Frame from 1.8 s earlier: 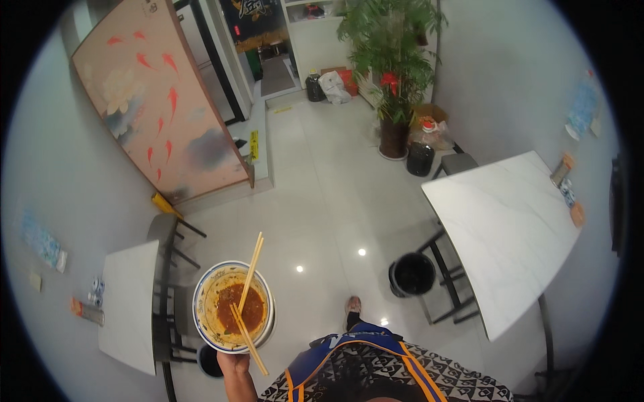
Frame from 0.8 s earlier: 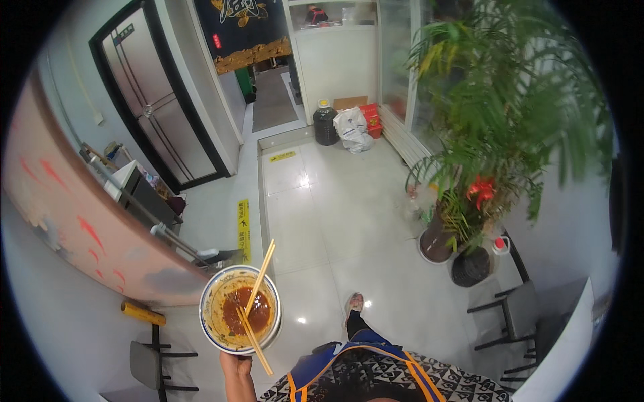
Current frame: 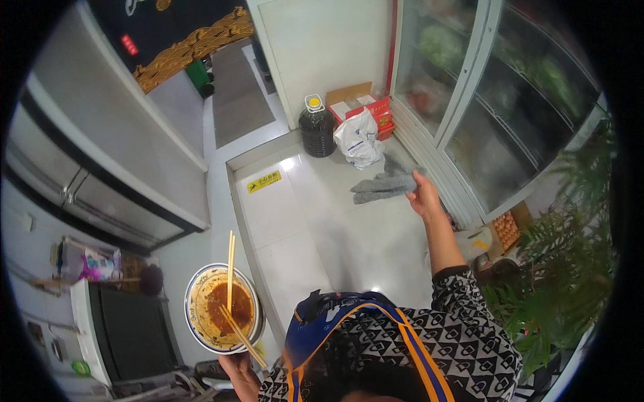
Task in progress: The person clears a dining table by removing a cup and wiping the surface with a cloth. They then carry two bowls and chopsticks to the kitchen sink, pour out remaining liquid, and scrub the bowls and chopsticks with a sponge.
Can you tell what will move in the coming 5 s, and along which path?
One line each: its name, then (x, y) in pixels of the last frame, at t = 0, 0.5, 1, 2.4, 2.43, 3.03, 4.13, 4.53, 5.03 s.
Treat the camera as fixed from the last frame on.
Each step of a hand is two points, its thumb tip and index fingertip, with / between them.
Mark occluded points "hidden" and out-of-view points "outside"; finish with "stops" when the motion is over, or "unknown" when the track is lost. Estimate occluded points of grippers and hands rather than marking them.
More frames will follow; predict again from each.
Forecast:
blue-rimmed bowl with red sauce: (222, 308) (188, 197) (180, 161) (171, 78) (171, 77) (170, 57) (157, 59) (153, 62) (150, 62)
wooden chopsticks: (231, 307) (195, 196) (186, 160) (175, 77) (173, 76) (173, 58) (158, 59) (154, 61) (152, 61)
gray cloth: (383, 186) (316, 87) outside outside outside outside hidden hidden hidden
left hand: (217, 333)/(223, 325) (181, 211)/(188, 209) (172, 173)/(177, 174) (171, 76)/(174, 80) (170, 75)/(173, 78) (170, 60)/(172, 61) (152, 63)/(154, 65) (149, 65)/(150, 67) (148, 64)/(148, 66)
right hand: (415, 171)/(409, 170) (317, 67)/(316, 62) outside (181, 63)/(185, 69) (179, 62)/(183, 68) (174, 51)/(175, 57) (163, 53)/(161, 57) (157, 55)/(156, 59) (155, 57)/(154, 60)

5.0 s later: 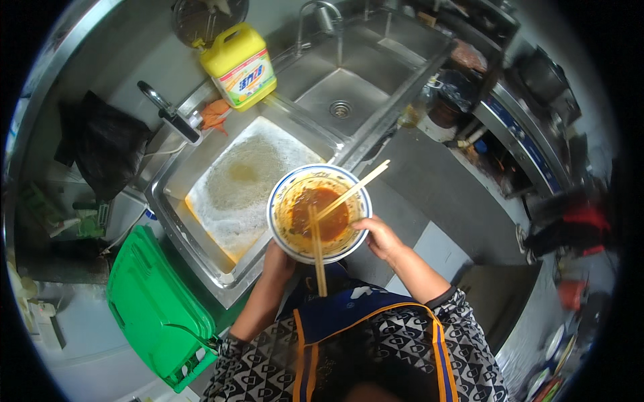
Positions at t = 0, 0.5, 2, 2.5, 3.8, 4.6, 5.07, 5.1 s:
blue-rimmed bowl with red sauce: (319, 213) (333, 140) (354, 119) (352, 109) (341, 118) (270, 147) (219, 276) (216, 281)
blue-rimmed bowl with pale broth: hidden hidden hidden hidden hidden (353, 113) (322, 132) (316, 135)
wooden chopsticks: (324, 223) (337, 148) (366, 121) (365, 113) (341, 128) (271, 156) (225, 284) (222, 288)
green trash bin lid: (156, 307) (156, 307) (146, 309) (119, 381) (254, 338) stops
left hand: (292, 231)/(294, 220) (329, 165)/(324, 155) (138, 267)/(133, 278) outside/(118, 395) (322, 149)/(315, 146) (259, 186)/(245, 171) (240, 317)/(216, 302) (239, 321)/(215, 307)
right hand: (356, 224)/(346, 211) (365, 146)/(357, 137) (378, 115)/(385, 117) (374, 107)/(381, 108) (369, 106)/(369, 109) (350, 74)/(346, 84) (349, 127)/(340, 121) (344, 128)/(334, 123)

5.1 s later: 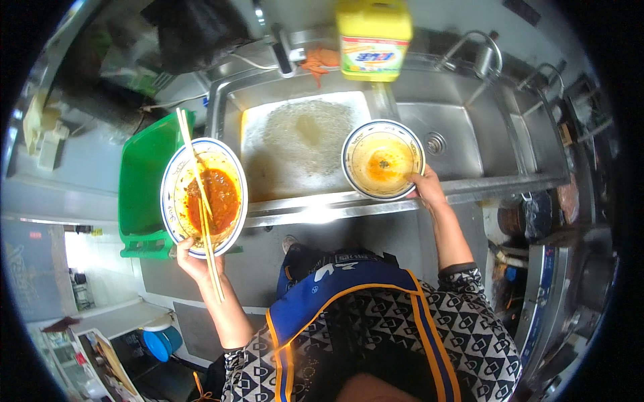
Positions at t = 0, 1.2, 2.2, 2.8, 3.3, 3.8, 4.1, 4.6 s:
blue-rimmed bowl with red sauce: (204, 197) (153, 219) (159, 217) (161, 213) (159, 216) (157, 221) stops
blue-rimmed bowl with pale broth: (383, 160) (352, 135) (328, 181) (331, 156) (313, 165) (284, 152) (287, 146) (287, 140)
wooden chopsticks: (203, 206) (156, 226) (165, 223) (168, 219) (165, 221) (164, 226) stops
left hand: (191, 239)/(188, 214) (142, 247)/(145, 236) (145, 244)/(149, 235) (147, 242)/(152, 232) (147, 245)/(151, 236) (147, 247)/(151, 239) stops
right hand: (409, 176)/(406, 164) (359, 145)/(353, 144) (337, 167)/(340, 167) (356, 152)/(357, 154) (336, 166)/(337, 167) (302, 156)/(304, 159) (303, 150)/(308, 150) (305, 148)/(311, 149)

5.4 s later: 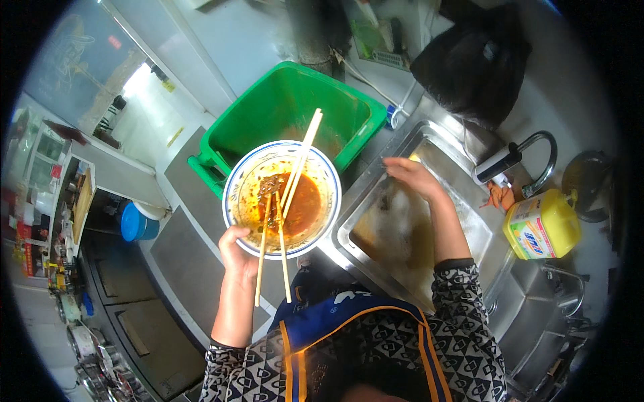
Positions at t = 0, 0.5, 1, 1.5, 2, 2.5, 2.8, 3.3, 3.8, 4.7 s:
blue-rimmed bowl with red sauce: (282, 199) (259, 159) (252, 144) (250, 126) (253, 118) (247, 118) (242, 117) (240, 117) (240, 118) (241, 123)
wooden chopsticks: (284, 211) (238, 175) (247, 147) (270, 120) (282, 116) (285, 95) (271, 95) (272, 109) (264, 118) (257, 97)
left hand: (245, 229)/(254, 206) (227, 172)/(245, 164) (231, 156)/(246, 146) (221, 128)/(231, 107) (219, 118)/(233, 98) (212, 117)/(227, 89) (208, 118)/(225, 89) (207, 119)/(224, 89) (206, 121)/(222, 92) (204, 124)/(223, 95)
right hand: (391, 171)/(385, 162) (258, 171)/(243, 157) (242, 143)/(243, 141) (254, 115)/(257, 119) (263, 114)/(268, 114) (256, 95)/(261, 89) (238, 101)/(244, 93) (249, 115)/(253, 111) (242, 119)/(247, 117) (233, 102)/(240, 104)

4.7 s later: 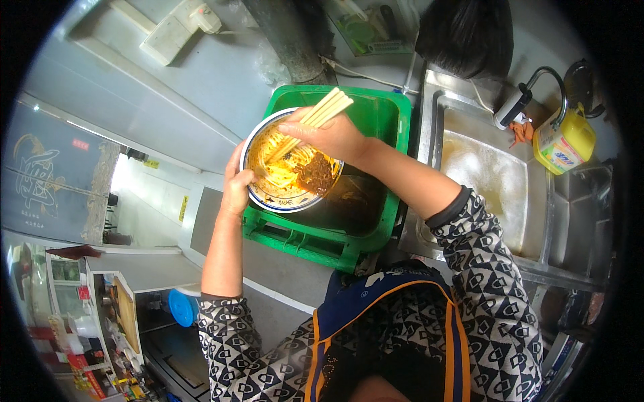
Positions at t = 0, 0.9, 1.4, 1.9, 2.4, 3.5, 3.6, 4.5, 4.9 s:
blue-rimmed bowl with red sauce: (291, 160) (276, 159) (274, 155) (269, 147) (271, 150) (267, 150) stops
wooden chopsticks: (311, 124) (302, 137) (314, 142) (323, 117) (308, 149) (310, 139) (313, 135) (312, 154) (320, 158)
left hand: (253, 176)/(254, 139) (241, 170)/(238, 151) (240, 174)/(232, 138) (236, 171)/(224, 135) (239, 171)/(230, 137) (238, 175)/(228, 140) (238, 174)/(228, 139) (236, 175)/(226, 144) (236, 176)/(225, 145)
right hand: (287, 138)/(291, 138) (285, 133)/(283, 138) (293, 137)/(295, 140) (292, 123)/(293, 116) (292, 142)/(288, 138) (288, 153)/(287, 154) (287, 153)/(286, 153) (294, 161)/(296, 158) (301, 162)/(303, 162)

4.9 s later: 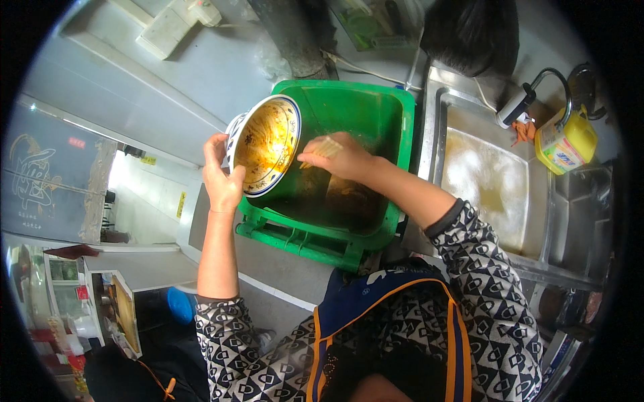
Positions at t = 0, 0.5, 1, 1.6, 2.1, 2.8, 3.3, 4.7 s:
blue-rimmed bowl with red sauce: (264, 146) (262, 145) (258, 143) (261, 151) (266, 150) (286, 147) (473, 177) (493, 179)
wooden chopsticks: (322, 152) (333, 147) (336, 152) (349, 155) (320, 160) (430, 180) (543, 255) (534, 323)
left hand: (235, 169)/(225, 137) (233, 168)/(222, 139) (229, 166)/(216, 142) (234, 172)/(220, 148) (238, 171)/(224, 146) (253, 159)/(257, 150) (460, 178)/(455, 171) (481, 185)/(477, 182)
right hand: (302, 155)/(305, 155) (317, 143)/(319, 143) (335, 142)/(329, 144) (331, 142)/(329, 148) (321, 146)/(315, 150) (443, 169)/(433, 170) (554, 255)/(549, 254) (543, 324)/(538, 323)

